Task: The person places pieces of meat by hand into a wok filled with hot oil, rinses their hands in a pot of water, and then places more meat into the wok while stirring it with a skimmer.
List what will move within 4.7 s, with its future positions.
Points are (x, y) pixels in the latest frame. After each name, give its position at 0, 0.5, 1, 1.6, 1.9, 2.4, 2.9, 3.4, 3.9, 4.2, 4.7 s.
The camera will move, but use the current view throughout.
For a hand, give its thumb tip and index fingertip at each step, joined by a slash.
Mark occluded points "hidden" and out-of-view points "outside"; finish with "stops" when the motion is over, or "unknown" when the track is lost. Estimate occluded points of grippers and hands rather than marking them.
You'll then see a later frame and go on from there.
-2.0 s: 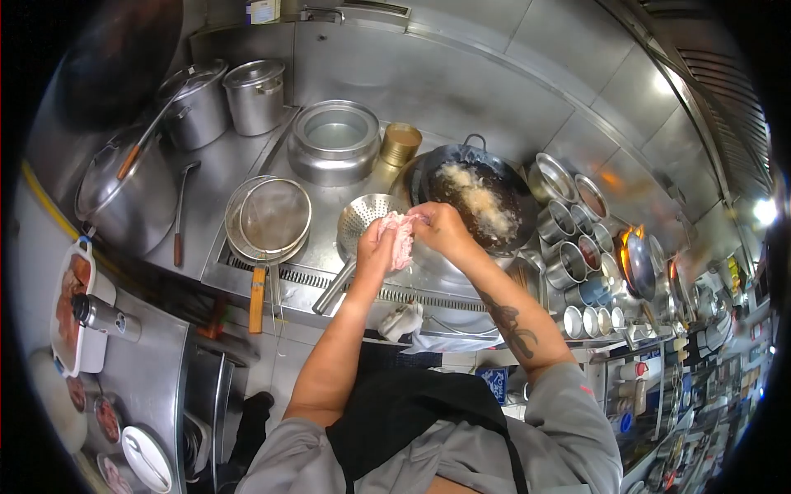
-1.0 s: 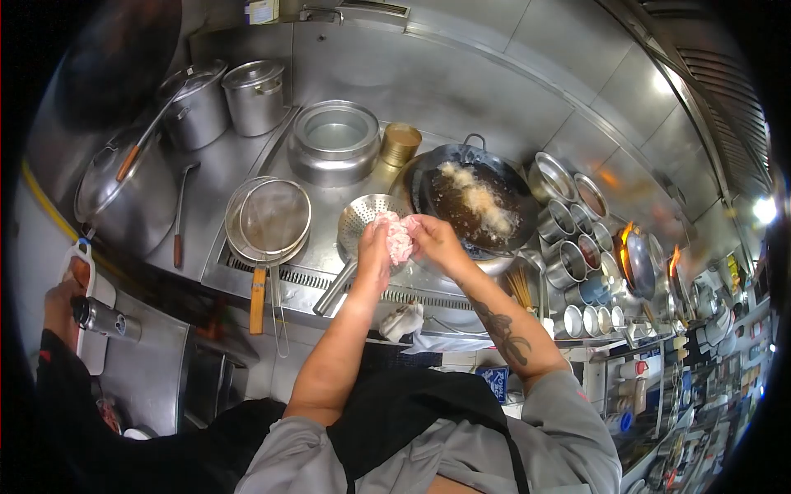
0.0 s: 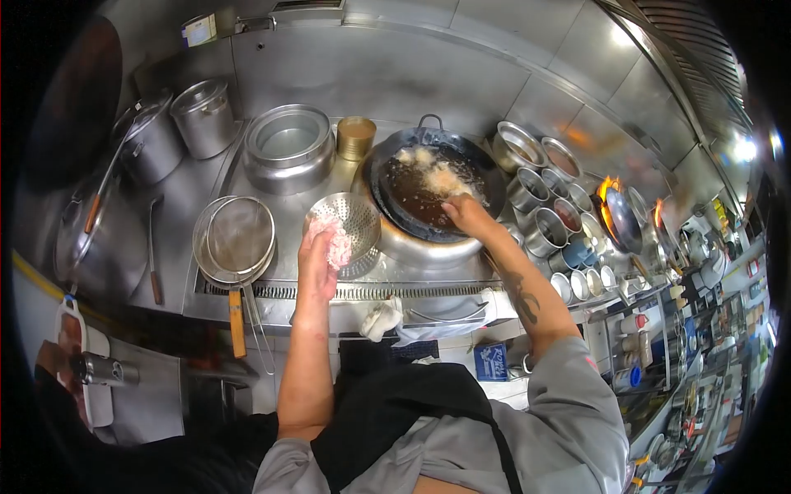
handful of raw battered meat: (334, 241) (359, 241) (354, 243) (358, 249) (353, 252) (346, 248) (344, 246) (346, 252) (344, 251) (340, 243) (340, 250)
left hand: (327, 232)/(331, 219) (363, 239)/(359, 219) (358, 244)/(359, 220) (359, 242)/(362, 228) (356, 244)/(358, 232) (348, 240)/(351, 228) (344, 231)/(348, 219) (346, 235)/(350, 234) (339, 229)/(345, 227) (331, 229)/(336, 226) (338, 239)/(339, 230)
right hand: (448, 206)/(452, 208) (409, 204)/(392, 186) (361, 220)/(355, 217) (363, 228)/(358, 219) (361, 235)/(356, 222) (358, 227)/(356, 219) (355, 226)/(351, 217) (356, 240)/(358, 234) (356, 224)/(351, 232) (358, 207)/(349, 208) (359, 233)/(358, 232)

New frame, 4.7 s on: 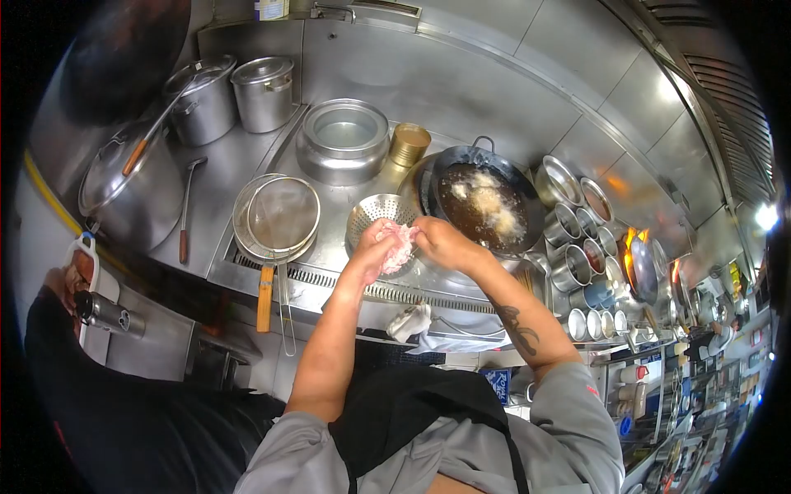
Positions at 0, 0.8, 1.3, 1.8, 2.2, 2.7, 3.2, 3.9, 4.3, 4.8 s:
handful of raw battered meat: (397, 247) (383, 243) (384, 243) (415, 237) (407, 239) (409, 235) (407, 241) (381, 249) (388, 253) (405, 247)
piece of raw battered meat: hidden hidden hidden hidden hidden hidden hidden (468, 213) (517, 242) hidden
left hand: (396, 236)/(398, 228) (381, 226)/(380, 221) (386, 233)/(384, 218) (425, 244)/(419, 216) (415, 242)/(410, 224) (415, 243)/(412, 220) (410, 242)/(411, 229) (384, 233)/(386, 224) (391, 250)/(391, 233) (413, 244)/(412, 228)
right hand: (419, 234)/(417, 233) (492, 180)/(483, 177) (509, 231)/(508, 230) (443, 228)/(439, 207) (422, 224)/(418, 218) (419, 219)/(412, 217) (417, 223)/(412, 221) (470, 215)/(461, 210) (526, 228)/(524, 219) (417, 235)/(413, 227)

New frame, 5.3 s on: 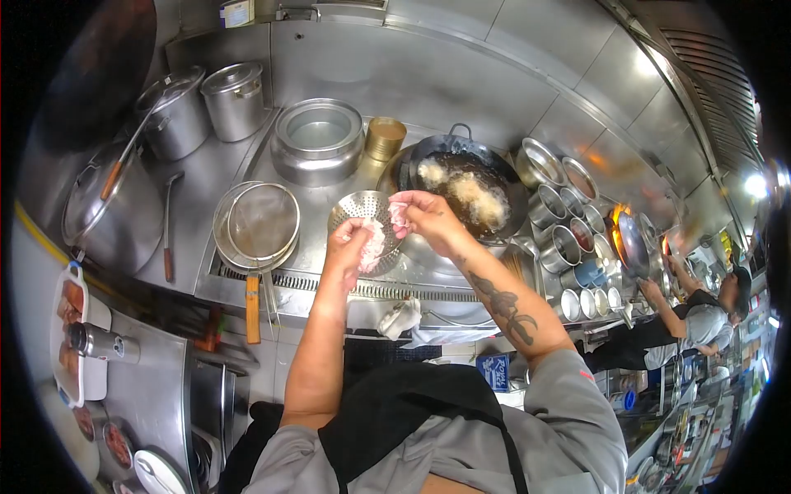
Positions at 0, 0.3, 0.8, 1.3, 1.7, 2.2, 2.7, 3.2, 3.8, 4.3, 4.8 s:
handful of raw battered meat: (370, 245) (354, 241) (382, 235) (380, 242) (379, 239) (374, 236) (373, 231) (376, 230) (376, 236) (367, 239) (357, 237)
left hand: (370, 227)/(370, 224) (352, 226)/(352, 220) (385, 238)/(382, 222) (388, 238)/(386, 229) (394, 241)/(386, 232) (386, 239)/(377, 227) (369, 232)/(372, 217) (375, 233)/(377, 216) (383, 236)/(385, 223) (365, 230)/(367, 221) (352, 228)/(354, 220)
right hand: (405, 210)/(392, 202) (465, 211)/(461, 204) (466, 200)/(460, 178) (394, 240)/(382, 219) (384, 227)/(381, 225) (383, 227)/(374, 220) (385, 209)/(379, 205) (393, 207)/(388, 204) (388, 221)/(381, 223) (398, 242)/(392, 240) (437, 221)/(434, 221)

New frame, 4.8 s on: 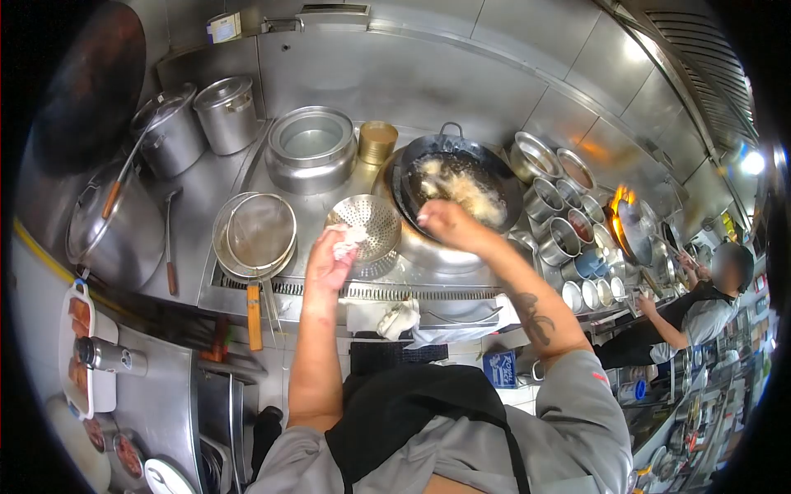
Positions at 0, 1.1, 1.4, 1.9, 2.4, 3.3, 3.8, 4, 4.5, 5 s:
handful of raw battered meat: (347, 241) (371, 231) (365, 235) (367, 228) (368, 232) (362, 228) (359, 234) (356, 233) (332, 237) (326, 235)
piece of raw battered meat: hidden hidden hidden hidden hidden hidden hidden hidden (389, 211) (469, 214)
left hand: (342, 233)/(344, 224) (372, 233)/(372, 219) (371, 235)/(369, 220) (367, 230)/(366, 216) (367, 229)/(363, 215) (356, 224)/(357, 213) (355, 225)/(364, 218) (351, 225)/(360, 219) (332, 226)/(337, 220) (319, 239)/(327, 225)
right hand: (424, 221)/(422, 221) (399, 224)/(390, 203) (379, 228)/(373, 226) (382, 219)/(378, 217) (381, 223)/(377, 221) (380, 223)/(369, 211) (374, 236)/(363, 224) (375, 226)/(366, 221) (386, 198)/(377, 194) (459, 211)/(451, 209)

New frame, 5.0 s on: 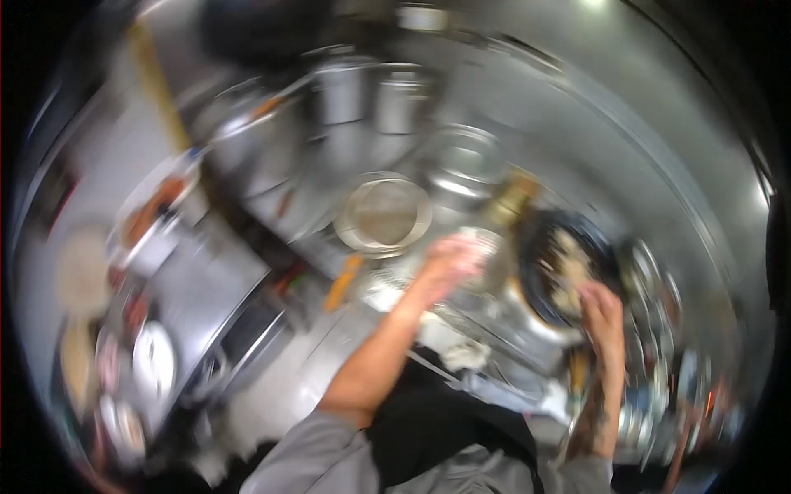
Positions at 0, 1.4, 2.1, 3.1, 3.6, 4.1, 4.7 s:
handful of raw battered meat: (470, 252) (506, 278) (531, 293) (487, 285) (463, 284) (505, 280) (518, 287)
piece of raw battered meat: (586, 296) (592, 322) hidden hidden hidden hidden hidden
piece of raw battered meat: hidden hidden hidden (636, 285) (589, 294) hidden hidden
left hand: (464, 252)/(474, 244) (510, 277)/(513, 265) (534, 289)/(538, 280) (490, 272)/(494, 272) (463, 272)/(467, 270) (510, 283)/(511, 274) (521, 285)/(522, 279)
right hand: (579, 290)/(573, 284) (603, 318)/(605, 314) (546, 285)/(537, 284) (639, 280)/(629, 286) (589, 299)/(593, 289) (610, 289)/(614, 271) (531, 284)/(524, 279)

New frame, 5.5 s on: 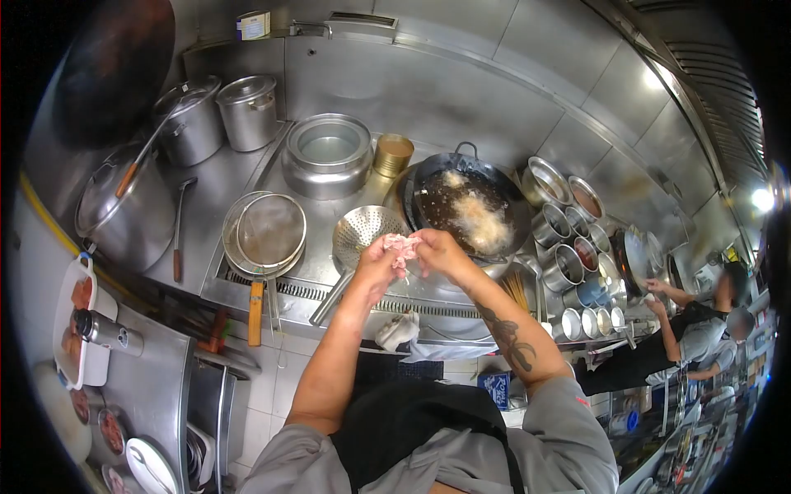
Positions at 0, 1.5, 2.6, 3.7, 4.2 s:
handful of raw battered meat: (399, 249) (374, 247) (412, 253) (384, 240) (388, 249)
piece of raw battered meat: hidden hidden hidden (450, 212) (471, 234)
left hand: (400, 245)/(405, 240) (370, 241)/(376, 233) (413, 260)/(406, 231) (375, 228)/(378, 225) (378, 240)/(381, 234)
right hand: (416, 246)/(408, 246) (493, 214)/(488, 209) (415, 254)/(409, 252) (451, 213)/(444, 215) (472, 230)/(474, 229)

